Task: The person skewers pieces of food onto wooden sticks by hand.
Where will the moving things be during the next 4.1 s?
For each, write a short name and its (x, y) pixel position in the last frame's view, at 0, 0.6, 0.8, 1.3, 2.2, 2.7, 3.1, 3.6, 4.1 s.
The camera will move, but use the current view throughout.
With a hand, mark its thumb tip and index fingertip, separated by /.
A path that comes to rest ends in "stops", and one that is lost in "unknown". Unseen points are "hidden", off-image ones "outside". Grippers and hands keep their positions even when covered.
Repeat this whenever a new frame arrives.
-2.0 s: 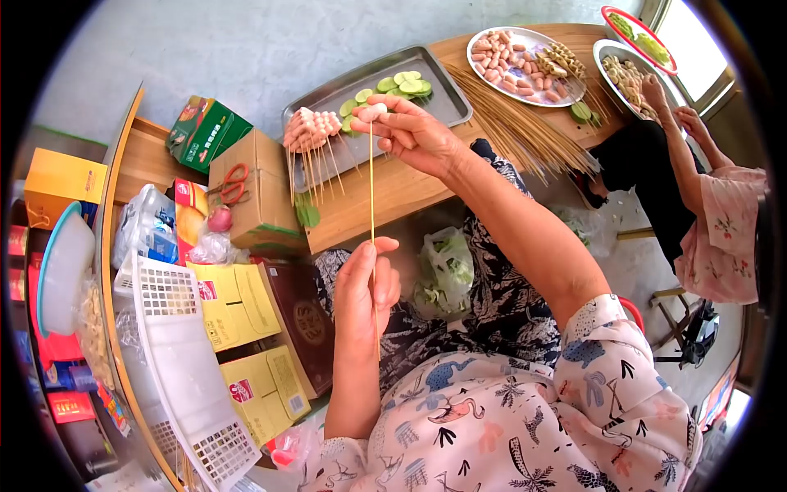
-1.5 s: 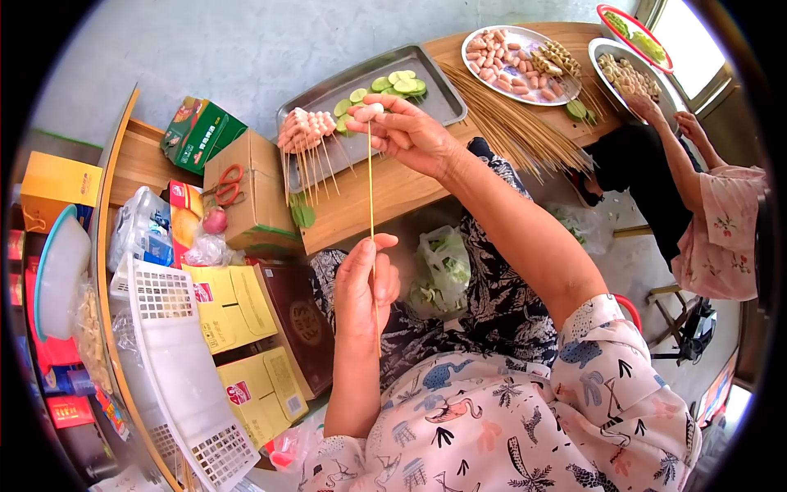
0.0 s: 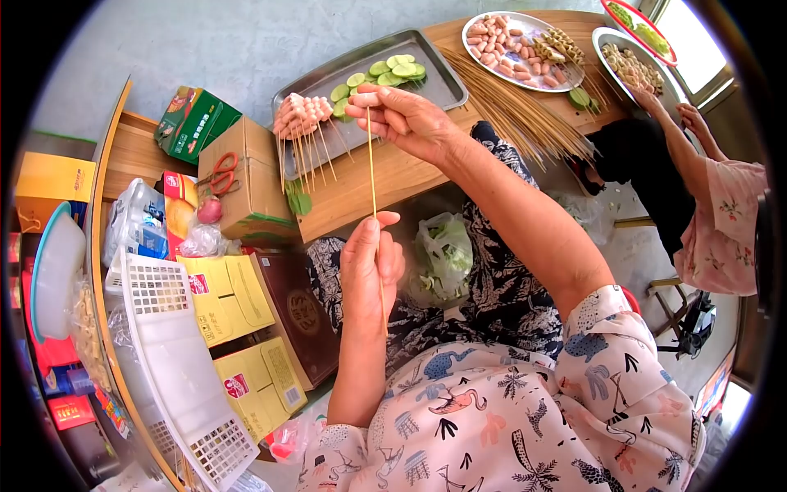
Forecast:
wooden skewer: (373, 220) (372, 221) (370, 222) (370, 219) (362, 212) (397, 227) (397, 230) (398, 234) hidden
pale pink mini sausage: (365, 100) (367, 109) (366, 113) (367, 113) (356, 161) (403, 180) (404, 182) (405, 185) hidden
right hand: (382, 87)/(360, 88) (376, 97)/(357, 103) (373, 104)/(360, 112) (376, 99)/(359, 108) (378, 109)/(364, 136) (426, 61)/(394, 73) (428, 57)/(394, 71) stops

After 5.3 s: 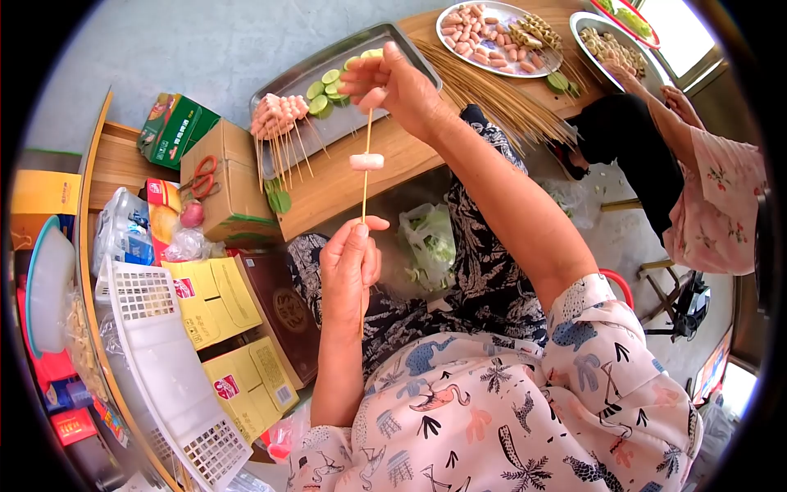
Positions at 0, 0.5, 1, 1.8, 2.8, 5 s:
wooden skewer: (364, 218) (349, 211) (346, 206) (342, 200) (415, 105) (346, 212)
pale pink mini sausage: (366, 161) (346, 158) (342, 154) (335, 149) (417, 56) (341, 161)
pink mini sausage: (373, 98) (343, 97) (342, 100) (332, 134) (419, 43) (340, 145)
left hand: (361, 224)/(385, 226) (347, 219)/(369, 216) unknown
right hand: (391, 43)/(349, 65) (351, 81)/(328, 100) (349, 86)/(325, 106) (336, 126)/(322, 142) (493, 88)/(486, 89) (348, 85)/(338, 89)

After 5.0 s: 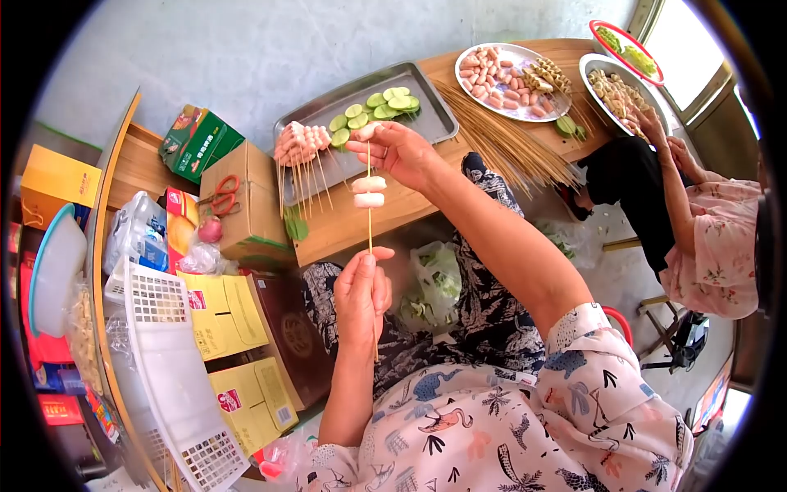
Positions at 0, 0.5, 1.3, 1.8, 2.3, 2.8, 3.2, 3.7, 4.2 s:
wooden skewer: (370, 246) (369, 247) (370, 245) (370, 244) (368, 246) (367, 247) (363, 244) (371, 227) (455, 179)
pale pink mini sausage: (369, 199) (368, 201) (368, 198) (368, 196) (366, 199) (363, 202) (360, 200) (367, 175) (459, 132)
pink mini sausage: (369, 184) (368, 186) (367, 184) (367, 182) (365, 184) (362, 188) (359, 186) (367, 161) (461, 119)
pink mini sausage: (368, 130) (365, 136) (365, 139) (363, 139) (362, 143) (359, 156) (356, 169) (361, 147) (461, 107)
right hand: (376, 126)/(366, 129) (378, 129)/(363, 134) (373, 131)/(361, 138) (374, 131)/(366, 135) (372, 135)/(366, 137) (366, 147)/(360, 154) (361, 162)/(358, 168) (377, 135)/(371, 139) (483, 119)/(479, 121)

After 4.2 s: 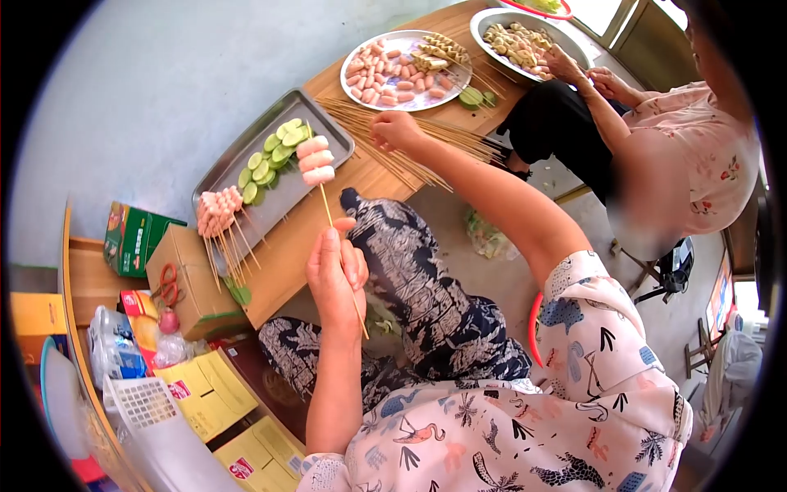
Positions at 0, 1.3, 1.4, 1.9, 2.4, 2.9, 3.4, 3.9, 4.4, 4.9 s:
wooden skewer: (331, 228) (300, 271) (285, 291) (256, 346) (269, 343) (270, 342) (271, 341) (272, 339) (276, 335) (278, 332)
pale pink mini sausage: (318, 176) (284, 229) (267, 249) (231, 309) (250, 304) (251, 303) (253, 303) (254, 302) (257, 296) (258, 293)
pink mini sausage: (316, 161) (281, 217) (262, 236) (224, 298) (243, 292) (245, 291) (246, 290) (247, 289) (251, 284) (252, 281)
pink mini sausage: (312, 148) (276, 205) (257, 224) (217, 286) (238, 278) (240, 277) (241, 277) (243, 277) (246, 273) (246, 269)
pink mini sausage: hidden (349, 114) (325, 122) (250, 200) (259, 202) (258, 207) (258, 216) (259, 221) (261, 224) (261, 229)
left hand: (329, 231)/(353, 222) (307, 277)/(328, 266) (298, 287)/(320, 277) (279, 327)/(298, 315) (289, 325)/(311, 315) unknown
right hand: (371, 128)/(368, 132) (348, 109)/(347, 110) (326, 117)/(325, 120) (254, 192)/(245, 183) (261, 187)/(256, 199) (259, 195)/(254, 199) (259, 196)/(253, 205) (259, 204)/(259, 213) (261, 210)/(261, 218) (262, 214)/(261, 222)

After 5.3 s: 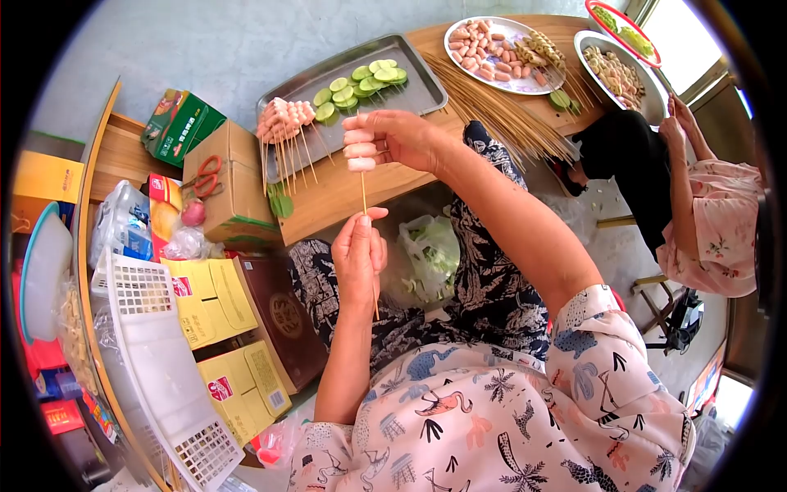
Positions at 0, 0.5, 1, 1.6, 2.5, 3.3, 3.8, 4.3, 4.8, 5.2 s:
wooden skewer: (365, 213) (371, 208) (339, 205) (262, 177) (263, 153) stops
pale pink mini sausage: (362, 164) (376, 144) (332, 151) (258, 143) (261, 132) stops
pink mini sausage: (360, 150) (377, 132) (332, 137) (258, 136) (261, 124) stops
pink mini sausage: (359, 137) (378, 119) (330, 125) (258, 129) (262, 117) stops
pink mini sausage: (358, 123) (381, 105) (328, 113) (258, 123) (261, 110) stops
left hand: (362, 216)/(384, 213) (365, 234)/(377, 229) (341, 238)/(352, 233) (261, 188)/(269, 184) (270, 166)/(266, 159) (374, 256)/(372, 253) (425, 301)/(423, 300) (437, 318)/(433, 314) stops
right hand: (361, 117)/(348, 128) (371, 112)/(370, 112) (385, 90)/(374, 102) (383, 102)/(373, 112) (376, 107)/(366, 117) (380, 109)/(369, 119) (378, 109)/(367, 117) (376, 104)/(367, 112) (405, 95)/(395, 103) (418, 91)/(408, 98)

